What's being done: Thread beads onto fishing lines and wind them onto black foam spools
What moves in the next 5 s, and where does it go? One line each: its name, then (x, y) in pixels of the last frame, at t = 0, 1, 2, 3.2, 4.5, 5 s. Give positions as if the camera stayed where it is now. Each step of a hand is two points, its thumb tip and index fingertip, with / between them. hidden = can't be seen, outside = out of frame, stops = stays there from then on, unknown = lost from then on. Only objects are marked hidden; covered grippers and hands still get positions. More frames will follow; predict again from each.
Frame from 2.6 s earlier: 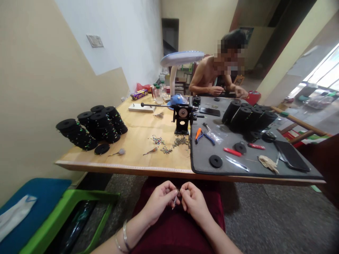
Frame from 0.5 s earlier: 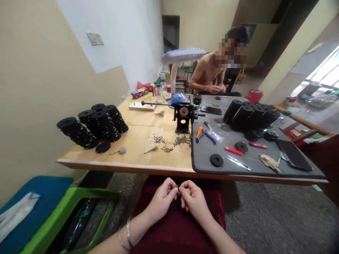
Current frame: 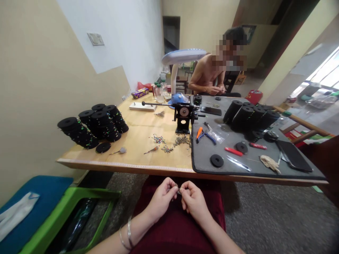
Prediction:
left hand: (179, 186)/(175, 190) (177, 185)/(174, 189) (173, 188)/(172, 191) (173, 191)/(176, 195) (176, 193)/(178, 192) (174, 195)/(176, 195)
right hand: (180, 186)/(182, 192) (186, 182)/(187, 187) (183, 191)/(182, 193) (180, 194)/(178, 195) (183, 196)/(181, 201) (183, 196)/(181, 203)

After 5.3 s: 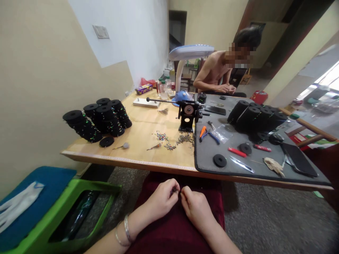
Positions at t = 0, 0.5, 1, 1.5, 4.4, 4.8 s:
thin fishing line with small fittings: (180, 191) (179, 191) (180, 190) (179, 189) hidden (194, 183)
left hand: (176, 192)/(178, 195) (177, 189)/(179, 191) (173, 191)/(174, 186) (180, 184)/(176, 189) (179, 143)/(178, 145) (181, 145)/(181, 147)
right hand: (184, 194)/(182, 200) (182, 196)/(181, 201) (184, 189)/(186, 195) (183, 192)/(181, 186) unknown

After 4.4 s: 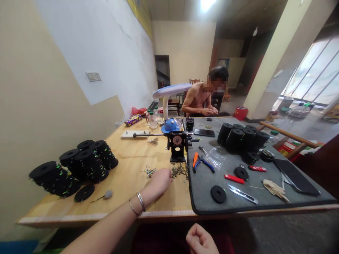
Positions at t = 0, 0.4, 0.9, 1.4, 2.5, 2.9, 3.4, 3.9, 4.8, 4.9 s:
thin fishing line with small fittings: hidden (193, 236) (204, 236) (216, 223) outside outside outside outside stops
left hand: (171, 179)/(170, 181) (172, 183)/(173, 186) (174, 190)/(174, 192) (177, 185)/(178, 188) (181, 238)/(179, 242) (180, 243)/(178, 245) (179, 240)/(179, 243) (176, 240)/(178, 242) stops

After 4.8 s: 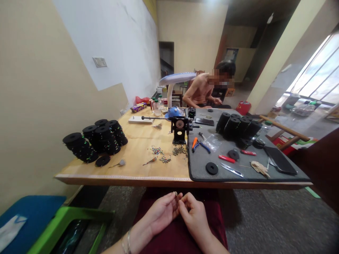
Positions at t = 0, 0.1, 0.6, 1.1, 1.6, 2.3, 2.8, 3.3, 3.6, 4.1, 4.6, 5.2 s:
left hand: (175, 195)/(178, 194) (175, 194)/(178, 194) (176, 194)/(177, 195) (176, 194)/(177, 194) (174, 195)/(172, 193) stops

